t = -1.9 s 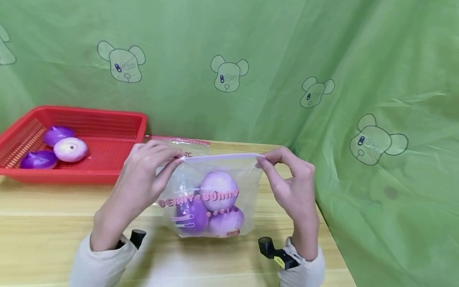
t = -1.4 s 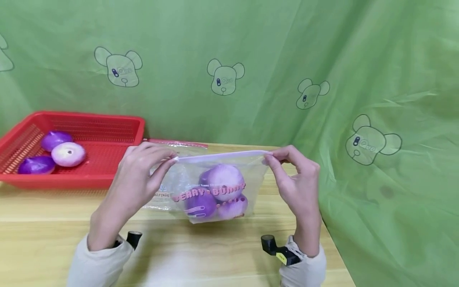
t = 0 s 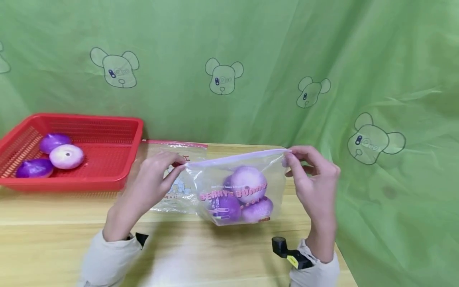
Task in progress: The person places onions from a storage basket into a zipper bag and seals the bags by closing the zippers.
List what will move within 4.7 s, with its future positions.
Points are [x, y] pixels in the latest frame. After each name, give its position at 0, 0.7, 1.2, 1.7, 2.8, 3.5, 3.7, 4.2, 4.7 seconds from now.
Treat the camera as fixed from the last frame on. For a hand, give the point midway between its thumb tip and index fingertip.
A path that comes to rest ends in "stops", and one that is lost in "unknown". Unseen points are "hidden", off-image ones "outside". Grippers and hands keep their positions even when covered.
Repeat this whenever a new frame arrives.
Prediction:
filled onion bag with lilac zipper: [237, 190] [268, 175] [261, 181] stops
clear bag with red zipper: [176, 180] [176, 180] [176, 180] [176, 180] [167, 184] [187, 162] [187, 161] [161, 183] [157, 200]
left hand: [196, 166] [193, 189] [195, 199] [199, 209] [196, 213] [203, 170] [192, 154] [174, 144] [172, 150]
right hand: [298, 154] [312, 136] [288, 137] [220, 165] [212, 164] [223, 143] [222, 141] [196, 161] [193, 178]

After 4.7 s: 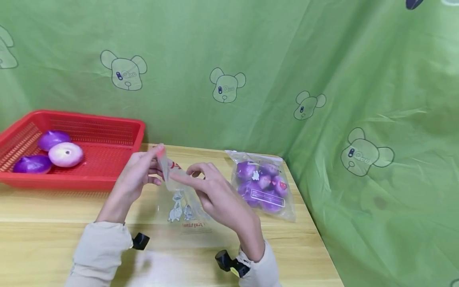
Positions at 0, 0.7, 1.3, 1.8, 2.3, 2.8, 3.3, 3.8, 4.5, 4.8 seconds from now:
clear bag with red zipper: [181, 194] [182, 163] [193, 156] [213, 163] [214, 160] [218, 162] [209, 158] [220, 157] [215, 173] [215, 173]
left hand: [178, 152] [193, 157] [220, 176] [215, 179] [211, 166] [216, 168] [187, 152] [206, 166] [204, 173] [188, 174]
right hand: [199, 180] [210, 174] [219, 168] [236, 163] [233, 159] [233, 166] [246, 169] [249, 161] [236, 174] [248, 165]

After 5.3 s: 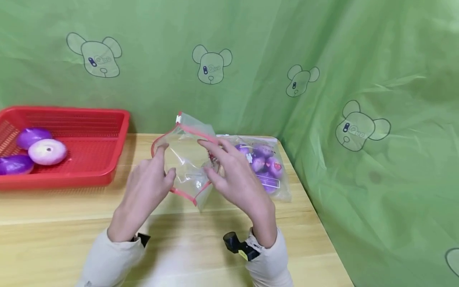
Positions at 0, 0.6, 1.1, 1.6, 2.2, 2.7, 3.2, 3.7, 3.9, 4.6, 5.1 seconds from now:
clear bag with red zipper: [189, 164] [184, 175] [182, 176] [179, 178] [182, 180] [184, 179] [184, 179] [183, 179] [183, 178] [180, 165] [181, 167]
purple onion with pale base: [47, 151] [47, 151] [47, 151] [47, 151] [54, 157] [66, 159] [76, 141] [109, 131] [145, 138] [186, 163] [184, 152]
left hand: [182, 156] [180, 165] [123, 142] [85, 142] [63, 151] [84, 150] [90, 135] [118, 127] [143, 136] [194, 163] [196, 168]
right hand: [214, 155] [208, 163] [206, 162] [203, 163] [205, 165] [206, 166] [206, 166] [204, 164] [206, 158] [205, 151] [210, 145]

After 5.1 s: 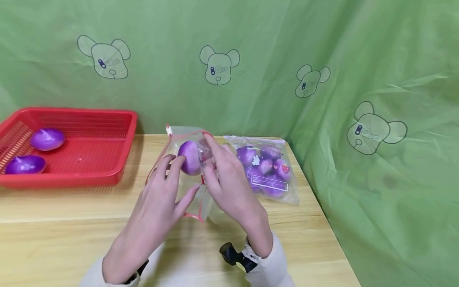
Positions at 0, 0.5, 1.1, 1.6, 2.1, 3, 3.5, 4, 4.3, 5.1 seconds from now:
clear bag with red zipper: [188, 170] [198, 168] [199, 174] [194, 168] [201, 166] [188, 177] [181, 175] [188, 164] [189, 167] [192, 167]
purple onion with pale base: [191, 158] [205, 157] [203, 170] [205, 163] [211, 161] [198, 169] [184, 174] [191, 157] [194, 163] [197, 164]
left hand: [203, 170] [209, 203] [200, 206] [194, 197] [211, 209] [170, 178] [155, 171] [175, 160] [160, 157] [115, 156]
right hand: [218, 147] [236, 141] [235, 149] [233, 147] [239, 142] [216, 151] [222, 155] [224, 146] [226, 150] [232, 146]

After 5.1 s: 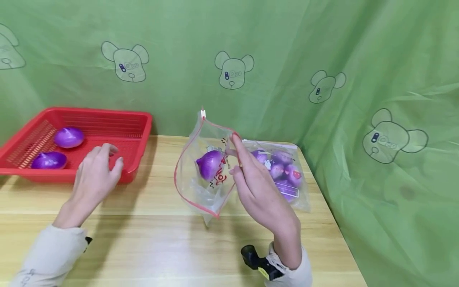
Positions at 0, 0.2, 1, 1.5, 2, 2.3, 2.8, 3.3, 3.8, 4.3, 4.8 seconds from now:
clear bag with red zipper: [207, 168] [209, 168] [215, 169] [218, 171] [217, 172] [217, 173] [213, 177] [200, 236] [206, 222] [208, 210] [207, 191]
purple onion with pale base: [211, 166] [213, 166] [219, 166] [222, 167] [221, 168] [223, 169] [216, 171] [210, 213] [210, 213] [215, 203] [216, 185]
dark purple onion: [49, 161] [49, 161] hidden hidden [78, 156] [78, 148] [87, 145] [106, 146] [125, 153] [131, 155] [159, 157]
left hand: [132, 155] [122, 154] [83, 149] unknown
right hand: [246, 149] [246, 149] [251, 150] [253, 151] [251, 152] [250, 151] [243, 153] [214, 188] [195, 243] [199, 221] [229, 165]

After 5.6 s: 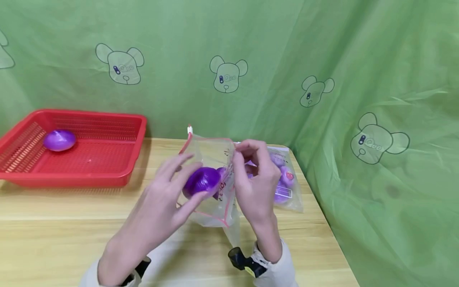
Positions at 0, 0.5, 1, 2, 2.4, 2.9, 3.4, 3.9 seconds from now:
clear bag with red zipper: [210, 182] [205, 179] [203, 191] [207, 183] [195, 189] [192, 189] [196, 187] [198, 185]
dark purple onion: [202, 183] [200, 182] [196, 193] [218, 189] hidden hidden hidden hidden
left hand: [215, 177] [190, 177] [182, 182] [187, 175] [180, 181] [168, 169] [152, 162] [136, 152]
right hand: [248, 150] [232, 158] [235, 170] [235, 159] [208, 168] [208, 166] [215, 161] [215, 159]

